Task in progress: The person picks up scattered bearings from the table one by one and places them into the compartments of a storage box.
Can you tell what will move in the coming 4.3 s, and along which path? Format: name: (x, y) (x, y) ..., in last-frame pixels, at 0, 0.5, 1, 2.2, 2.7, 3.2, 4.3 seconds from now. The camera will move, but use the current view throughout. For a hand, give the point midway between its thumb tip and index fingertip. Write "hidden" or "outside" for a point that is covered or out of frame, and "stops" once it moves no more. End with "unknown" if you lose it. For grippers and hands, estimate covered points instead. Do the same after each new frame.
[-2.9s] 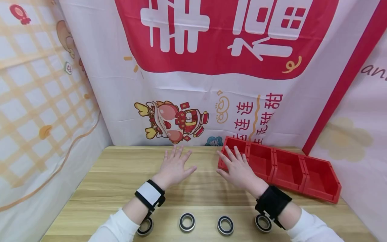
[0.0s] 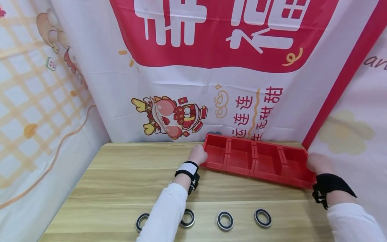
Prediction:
red four-compartment storage box: (255, 161) (236, 160) (220, 163) (208, 167) hidden hidden (208, 167)
left hand: (202, 154) (183, 158) (166, 164) (162, 160) (245, 186) (275, 222) (262, 216)

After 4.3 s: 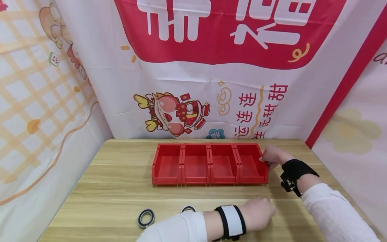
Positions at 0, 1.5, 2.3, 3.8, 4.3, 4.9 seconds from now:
black and silver bearing: (227, 218) (227, 218) (227, 218) (230, 217) (230, 207) (230, 162)
left hand: (264, 215) (256, 168) (260, 166) (229, 225) (227, 211) (226, 167)

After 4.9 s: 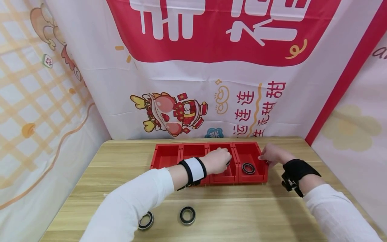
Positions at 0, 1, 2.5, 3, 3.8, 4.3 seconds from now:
black and silver bearing: (228, 162) hidden (220, 162) stops
black and silver bearing: (187, 215) (187, 215) (187, 215) (187, 215) (189, 217) (189, 206)
left hand: (224, 167) (223, 161) (202, 194) (195, 220) (193, 222) (192, 209)

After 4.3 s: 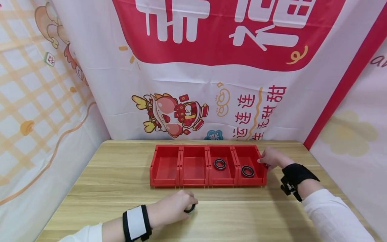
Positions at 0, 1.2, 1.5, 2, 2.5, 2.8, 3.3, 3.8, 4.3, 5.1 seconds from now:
black and silver bearing: (190, 208) (199, 161) (200, 163) (201, 165) (200, 168) (195, 165) stops
black and silver bearing: (146, 222) (146, 222) (146, 222) (146, 222) (146, 222) (146, 222) (146, 222) (148, 222) (150, 223) (152, 215)
left hand: (193, 210) (199, 163) (198, 166) (198, 167) (198, 166) (197, 150) (172, 182) (165, 217) (154, 222) (154, 216)

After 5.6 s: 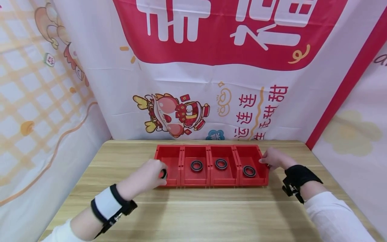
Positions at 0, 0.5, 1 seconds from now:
black and silver bearing: (163, 173) (171, 161) hidden
left hand: (165, 181) (171, 165) unknown

